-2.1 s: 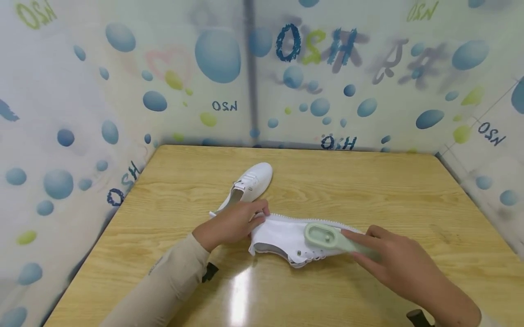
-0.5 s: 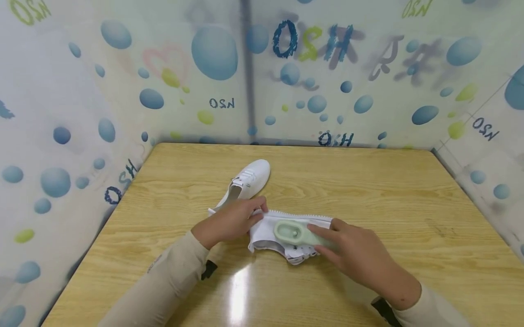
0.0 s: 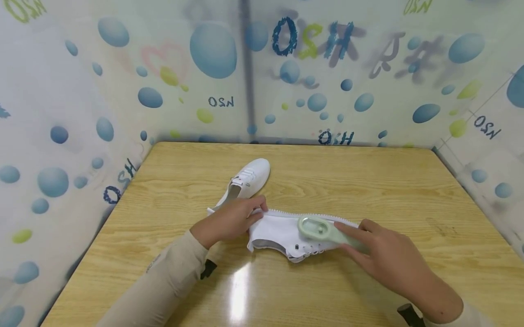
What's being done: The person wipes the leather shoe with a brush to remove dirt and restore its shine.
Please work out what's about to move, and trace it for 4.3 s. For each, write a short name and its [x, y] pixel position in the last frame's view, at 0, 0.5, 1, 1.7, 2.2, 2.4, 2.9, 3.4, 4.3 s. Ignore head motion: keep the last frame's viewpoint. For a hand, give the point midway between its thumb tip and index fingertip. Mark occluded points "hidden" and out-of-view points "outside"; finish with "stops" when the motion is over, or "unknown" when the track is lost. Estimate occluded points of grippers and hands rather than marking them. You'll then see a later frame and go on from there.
white leather shoe: [298, 235] [297, 235] [298, 235] [298, 233] [298, 233] [298, 234] [298, 234] [298, 234] [307, 218]
pale green shoe brush: [331, 233] [325, 233] [307, 232] [334, 229] [335, 231] [321, 231] [320, 231] [339, 231] [350, 225]
right hand: [333, 238] [328, 239] [309, 237] [338, 236] [339, 238] [324, 237] [323, 237] [345, 238] [355, 229]

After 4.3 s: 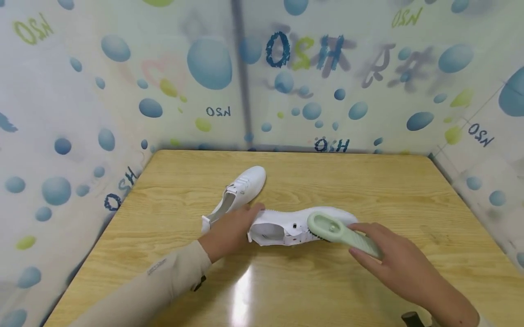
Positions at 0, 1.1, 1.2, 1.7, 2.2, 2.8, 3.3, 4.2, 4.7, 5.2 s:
white leather shoe: [299, 226] [365, 201] stops
white leather shoe: [237, 194] [237, 194] [237, 194] [237, 194] [237, 199] [235, 201] [247, 222] [282, 236] [280, 225] [279, 220]
pale green shoe brush: [340, 233] [332, 270] [333, 270] [324, 254] [306, 247] [309, 242] [308, 250] [287, 250] [277, 232] [260, 230]
left hand: [255, 224] [326, 201] [325, 200] [264, 196] [216, 221] [213, 225] [219, 243] [240, 253] [245, 230] [244, 235]
right hand: [344, 237] [332, 274] [334, 273] [325, 257] [307, 250] [310, 246] [310, 254] [291, 253] [280, 236] [262, 233]

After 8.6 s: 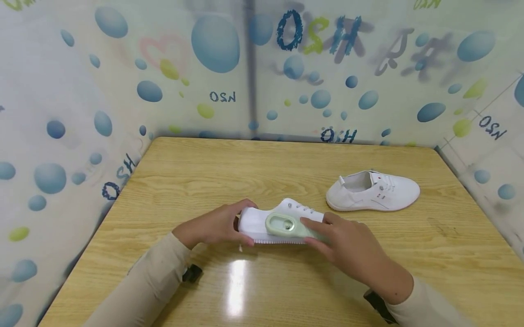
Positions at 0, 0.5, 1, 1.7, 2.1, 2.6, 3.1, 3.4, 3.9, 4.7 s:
pale green shoe brush: [297, 227] [296, 229] [300, 228] [293, 230] [284, 228] [304, 233] [279, 229] [289, 230] [284, 228] [306, 230]
right hand: [298, 233] [297, 234] [301, 233] [294, 235] [285, 233] [305, 236] [280, 233] [290, 235] [284, 234] [306, 235]

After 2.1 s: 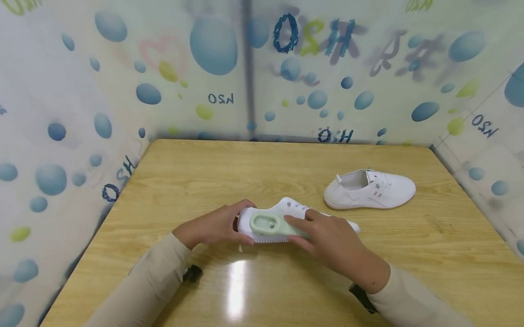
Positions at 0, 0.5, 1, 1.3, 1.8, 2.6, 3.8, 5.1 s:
pale green shoe brush: [282, 226] [302, 230] [278, 227] [287, 228] [283, 226] [304, 227] [290, 227] [287, 227]
right hand: [283, 231] [304, 234] [279, 231] [288, 233] [283, 232] [304, 232] [291, 233] [288, 233]

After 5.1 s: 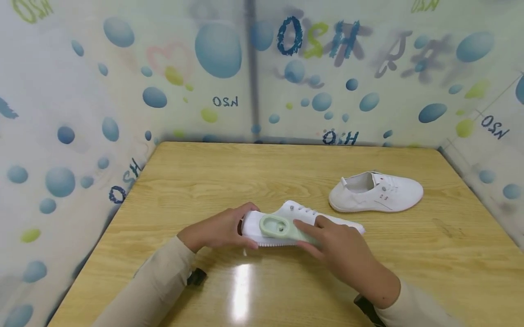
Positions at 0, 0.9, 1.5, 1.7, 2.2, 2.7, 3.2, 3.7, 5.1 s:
pale green shoe brush: [292, 230] [300, 232] [295, 231] [307, 231] [306, 231] [301, 228] [329, 231] [305, 231] [326, 227]
right hand: [292, 236] [302, 238] [296, 236] [309, 237] [308, 237] [304, 234] [333, 237] [308, 237] [328, 233]

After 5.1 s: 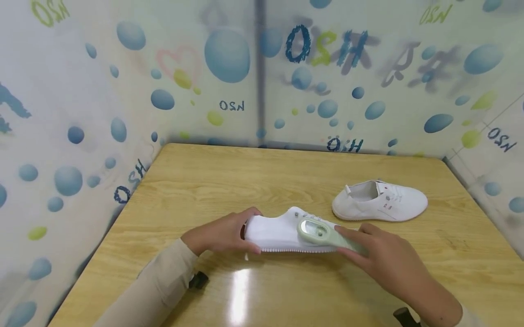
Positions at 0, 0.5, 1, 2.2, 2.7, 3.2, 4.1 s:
white leather shoe: [296, 232] [297, 229] [296, 232] [296, 232] [297, 227] [287, 224] [290, 236]
pale green shoe brush: [329, 235] [320, 237] [332, 236] [329, 239] [301, 239] [348, 232] [349, 243]
left hand: [258, 236] [258, 237] [258, 236] [258, 237] [258, 237] [250, 230] [248, 230]
right hand: [332, 241] [323, 243] [334, 242] [331, 245] [302, 245] [349, 237] [345, 247]

